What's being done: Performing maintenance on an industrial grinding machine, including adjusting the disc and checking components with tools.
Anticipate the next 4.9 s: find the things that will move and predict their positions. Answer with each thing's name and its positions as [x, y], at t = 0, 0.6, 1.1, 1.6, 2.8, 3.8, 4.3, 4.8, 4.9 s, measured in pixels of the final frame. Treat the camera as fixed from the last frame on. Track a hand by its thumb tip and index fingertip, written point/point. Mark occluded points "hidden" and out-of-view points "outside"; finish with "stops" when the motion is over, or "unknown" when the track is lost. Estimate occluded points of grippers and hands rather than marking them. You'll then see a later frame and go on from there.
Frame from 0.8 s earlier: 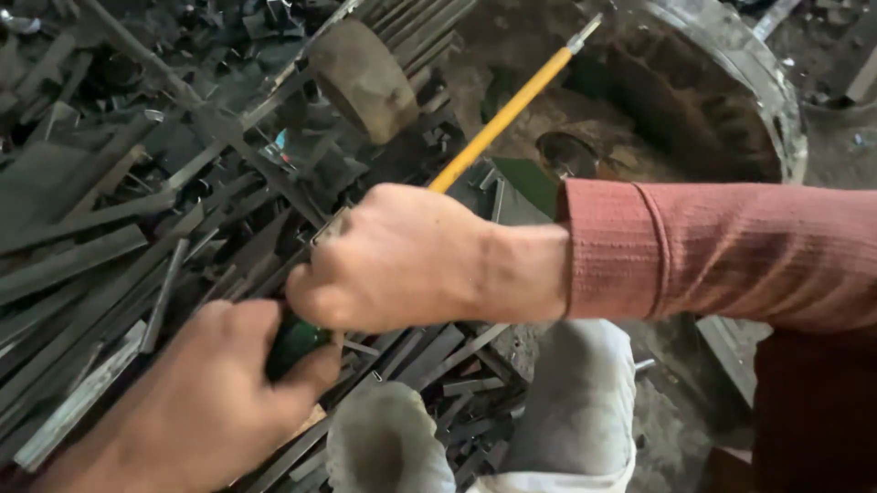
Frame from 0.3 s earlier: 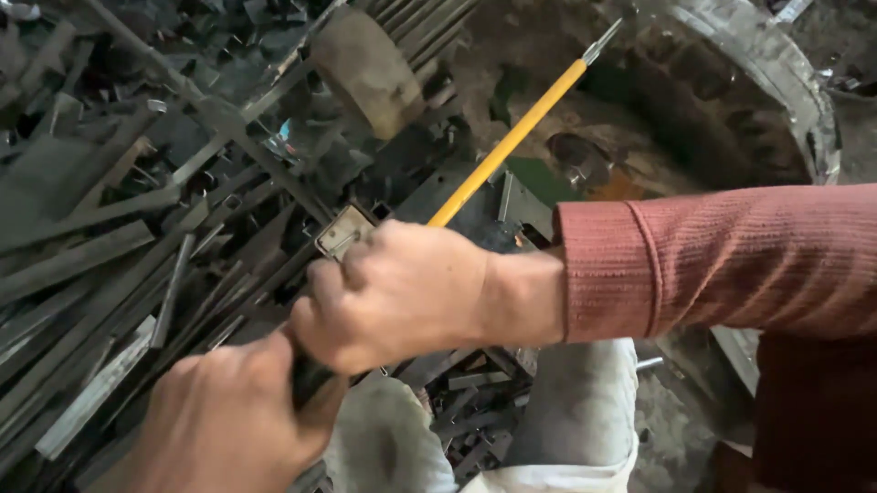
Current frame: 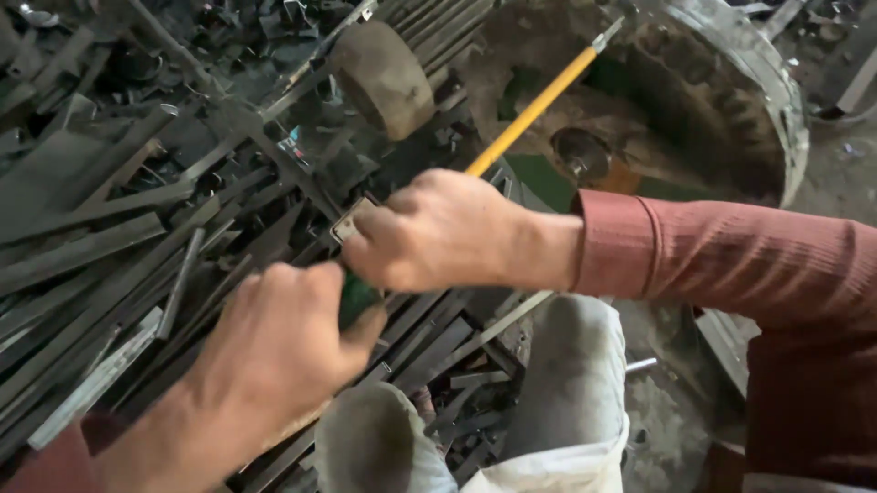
long yellow screwdriver with green handle: [473, 173] [508, 341] outside outside outside stops
large silver open-ended wrench: hidden hidden [707, 481] [707, 481] hidden [461, 265] [336, 457] outside outside
left hand: [379, 307]/[333, 308] [367, 446]/[376, 387] outside/[579, 487] outside/[599, 490] outside/[588, 480] [574, 286]/[563, 258] [425, 431]/[483, 411] outside outside
right hand: [376, 245]/[393, 240] [466, 389]/[462, 374] outside outside outside [475, 188]/[491, 150] unknown

